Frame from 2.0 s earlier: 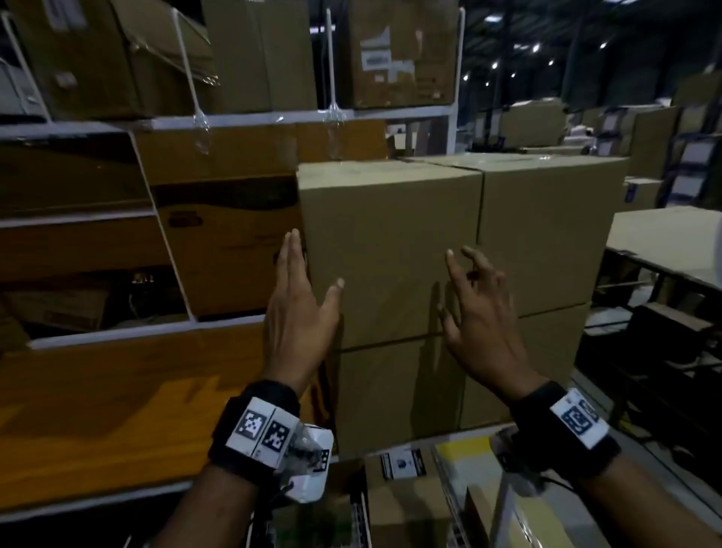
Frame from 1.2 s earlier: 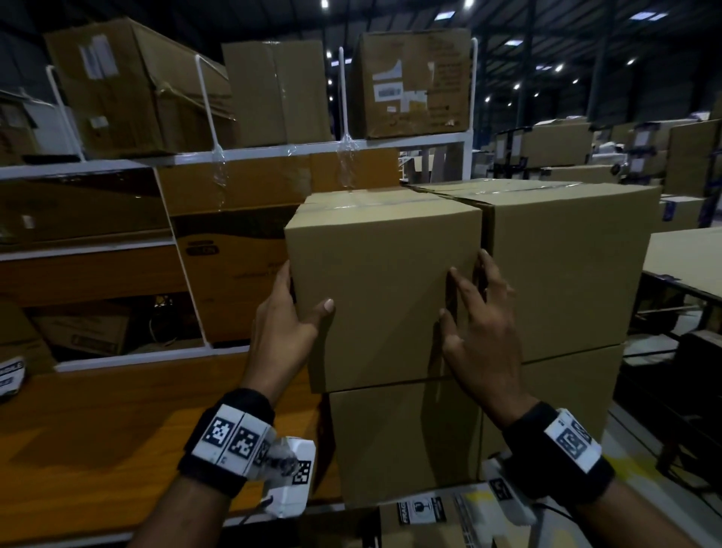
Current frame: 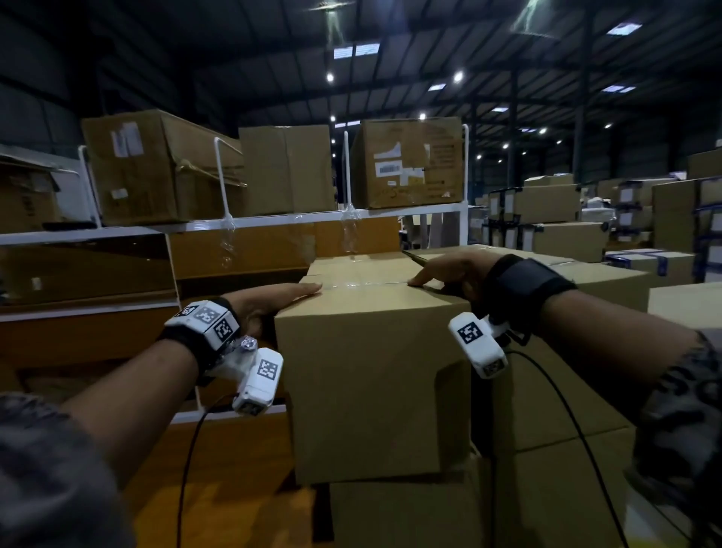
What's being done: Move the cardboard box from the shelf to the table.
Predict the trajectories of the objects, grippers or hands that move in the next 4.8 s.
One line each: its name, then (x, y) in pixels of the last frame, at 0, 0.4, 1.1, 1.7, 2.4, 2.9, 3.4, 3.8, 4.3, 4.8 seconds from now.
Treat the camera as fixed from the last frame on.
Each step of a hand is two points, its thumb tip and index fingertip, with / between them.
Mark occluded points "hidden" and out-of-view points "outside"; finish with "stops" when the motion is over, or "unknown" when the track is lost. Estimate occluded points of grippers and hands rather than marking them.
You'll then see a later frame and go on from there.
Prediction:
plain taped cardboard box: (376, 364) (365, 364) (177, 384) (66, 428) (87, 437) (104, 443) (112, 444) (104, 435) (103, 432) (108, 430)
left hand: (324, 287)/(313, 314) (306, 284)/(291, 309) (81, 326)/(84, 342) outside outside/(5, 406) (24, 388)/(25, 401) (29, 398)/(32, 404) (24, 391)/(28, 404) (24, 385)/(26, 394) (11, 386)/(12, 392)
right hand: (411, 293)/(423, 304) (403, 282)/(413, 294) (209, 310)/(219, 315) (79, 393)/(121, 366) (106, 376)/(125, 376) (106, 383)/(125, 385) (102, 390)/(108, 395) (93, 383)/(100, 384) (94, 380)/(90, 384) (78, 380)/(71, 392)

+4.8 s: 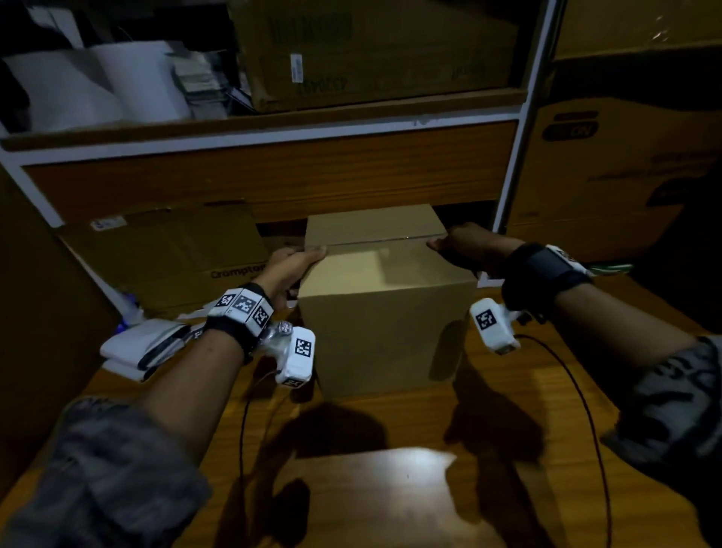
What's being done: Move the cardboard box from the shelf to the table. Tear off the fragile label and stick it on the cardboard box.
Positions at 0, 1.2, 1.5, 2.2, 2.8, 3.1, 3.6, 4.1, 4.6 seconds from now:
plain taped cardboard box: (384, 301) (390, 300) (388, 299) (432, 289) stops
black and white fragile label: hidden (225, 337) (225, 337) (225, 337) (216, 333) (213, 330) (169, 302) (184, 321) (236, 347)
left hand: (327, 248)/(321, 258) (345, 321)/(341, 280) (341, 319)/(340, 279) (182, 393)/(185, 396) (180, 365)/(183, 345) (188, 373)/(189, 357) (132, 297)/(155, 308) (144, 307)/(147, 277) (168, 282)/(174, 264)
right hand: (432, 240)/(450, 258) (458, 303)/(441, 266) (454, 307)/(438, 266) (256, 380)/(251, 378) (223, 351)/(222, 341) (223, 349)/(216, 340) (191, 298)/(190, 296) (173, 303)/(186, 296) (254, 288)/(244, 278)

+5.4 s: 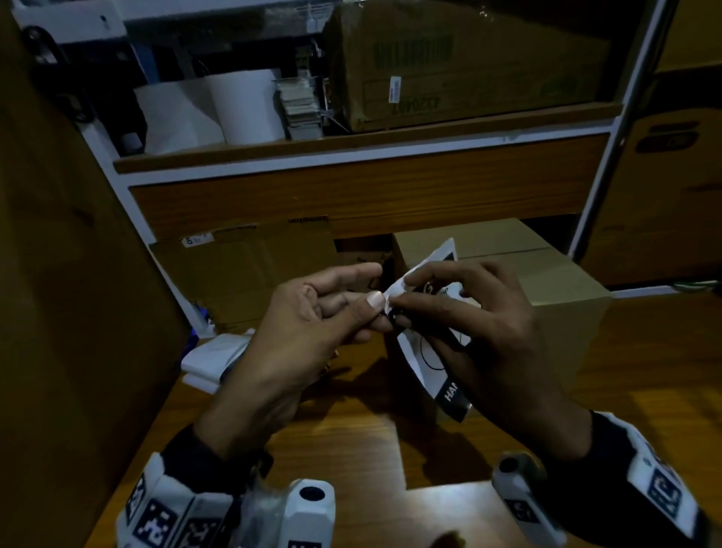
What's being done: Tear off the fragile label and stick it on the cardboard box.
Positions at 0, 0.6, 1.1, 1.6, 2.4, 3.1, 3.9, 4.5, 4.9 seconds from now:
black and white fragile label: (431, 333) (429, 334) (412, 315) (403, 349) (389, 325) (402, 270) (414, 322) (404, 276) (409, 308)
left hand: (379, 301)/(382, 264) (399, 299)/(395, 257) (381, 286)/(371, 260) (360, 273)/(375, 272) (398, 293)/(382, 274) (416, 291)/(417, 280) (415, 275)/(421, 289) (387, 272)/(389, 281) (401, 284)/(405, 291)
right hand: (416, 318)/(403, 296) (434, 318)/(424, 306) (428, 311)/(429, 290) (438, 280)/(443, 244) (442, 291)/(445, 267) (444, 289)/(461, 286) (439, 284)/(455, 284) (466, 264)/(495, 257) (445, 263)/(443, 258)

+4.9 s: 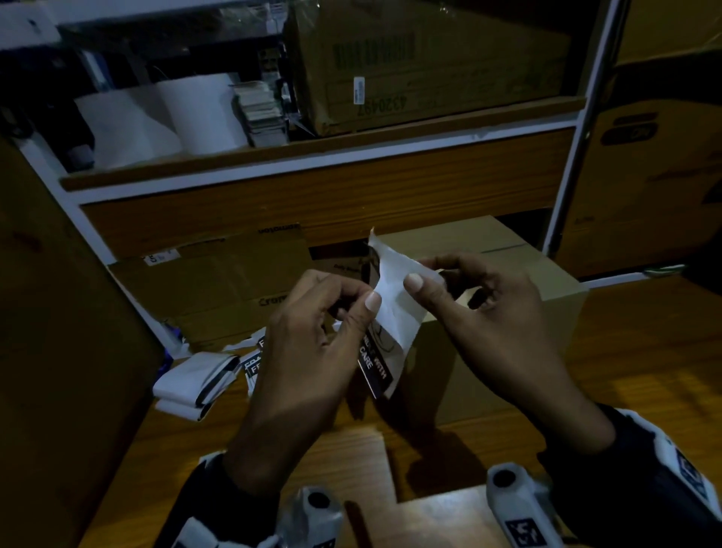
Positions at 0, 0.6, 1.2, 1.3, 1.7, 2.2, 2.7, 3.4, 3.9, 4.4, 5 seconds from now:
black and white fragile label: (384, 322) (380, 297) (380, 296) (379, 299) (388, 323) (377, 299) (382, 326) (346, 276) (334, 284) (198, 272) outside
white label backing paper: (408, 296) (405, 296) (413, 289) (413, 292) (418, 305) (404, 306) (418, 326) (459, 258) (459, 267) (430, 286) (176, 535)
left hand: (372, 299)/(377, 306) (379, 277)/(376, 278) (369, 300)/(370, 310) (363, 297)/(365, 313) (372, 320)/(382, 319) (348, 261)/(355, 261) (369, 283)/(369, 282) (274, 273)/(283, 275) (252, 285)/(262, 286) (130, 293)/(132, 289) outside
right hand: (415, 276)/(415, 269) (419, 281)/(424, 278) (427, 269)/(429, 288) (432, 269)/(432, 288) (435, 270)/(434, 285) (415, 282)/(419, 289) (400, 263)/(402, 272) (529, 215)/(522, 223) (569, 228)/(559, 230) (477, 271)/(477, 255) (204, 497)/(195, 501)

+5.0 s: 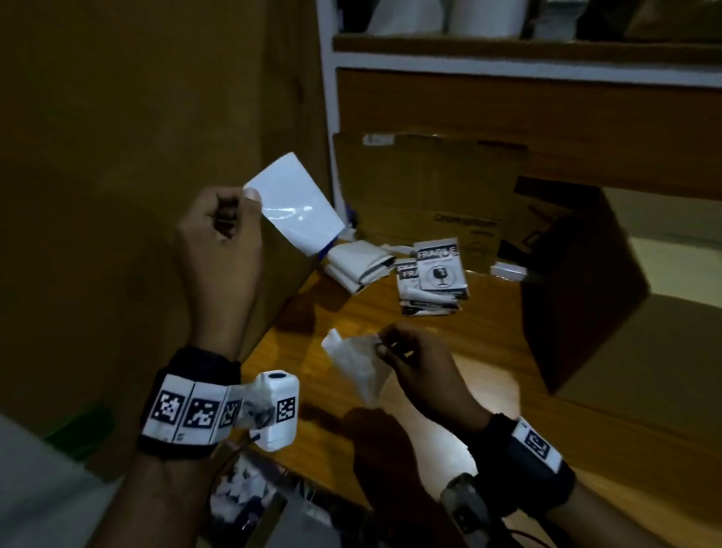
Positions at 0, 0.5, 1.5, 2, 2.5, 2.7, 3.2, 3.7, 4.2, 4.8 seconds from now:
black and white fragile label: (296, 203) (278, 269) hidden hidden outside outside outside outside outside outside
white label backing paper: (359, 364) (303, 410) hidden hidden hidden hidden hidden hidden hidden hidden
left hand: (254, 186)/(257, 195) (231, 259)/(239, 268) unknown
right hand: (383, 349)/(379, 347) (332, 390)/(315, 394) unknown

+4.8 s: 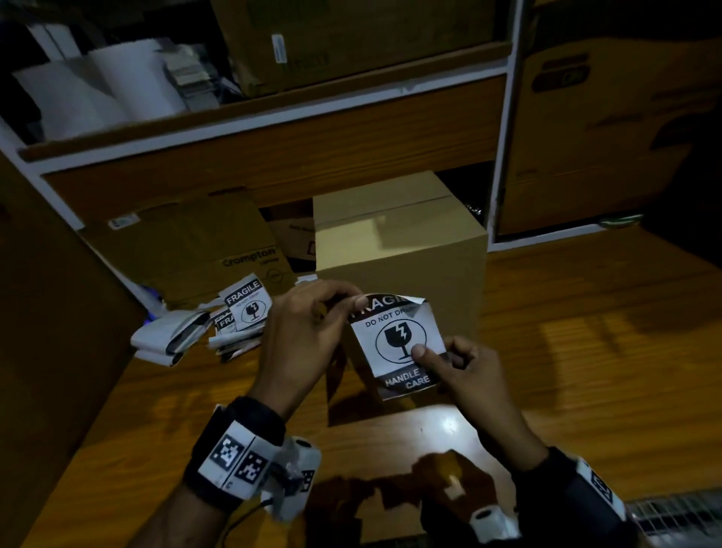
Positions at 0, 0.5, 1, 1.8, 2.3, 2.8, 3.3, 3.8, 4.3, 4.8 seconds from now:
black and white fragile label: (399, 345) (393, 352) (386, 343) (362, 319) (365, 316) (367, 315) (371, 314) (376, 309) (398, 309) (393, 311)
left hand: (360, 301)/(359, 295) (364, 308)/(361, 305) (319, 284)/(308, 250) (333, 292)/(323, 258) (331, 284)/(324, 260) (335, 292)/(325, 264) (357, 323)/(340, 278) (347, 289)/(345, 285) (364, 282)/(359, 278) (362, 285)/(357, 281)
right hand: (420, 349)/(424, 349) (409, 325)/(411, 301) (405, 304)/(412, 304) (375, 280)/(385, 280) (376, 280)/(386, 277) (392, 278)/(395, 273) (388, 279)/(387, 274) (399, 276)/(398, 257) (428, 270)/(430, 268) (424, 278)/(427, 274)

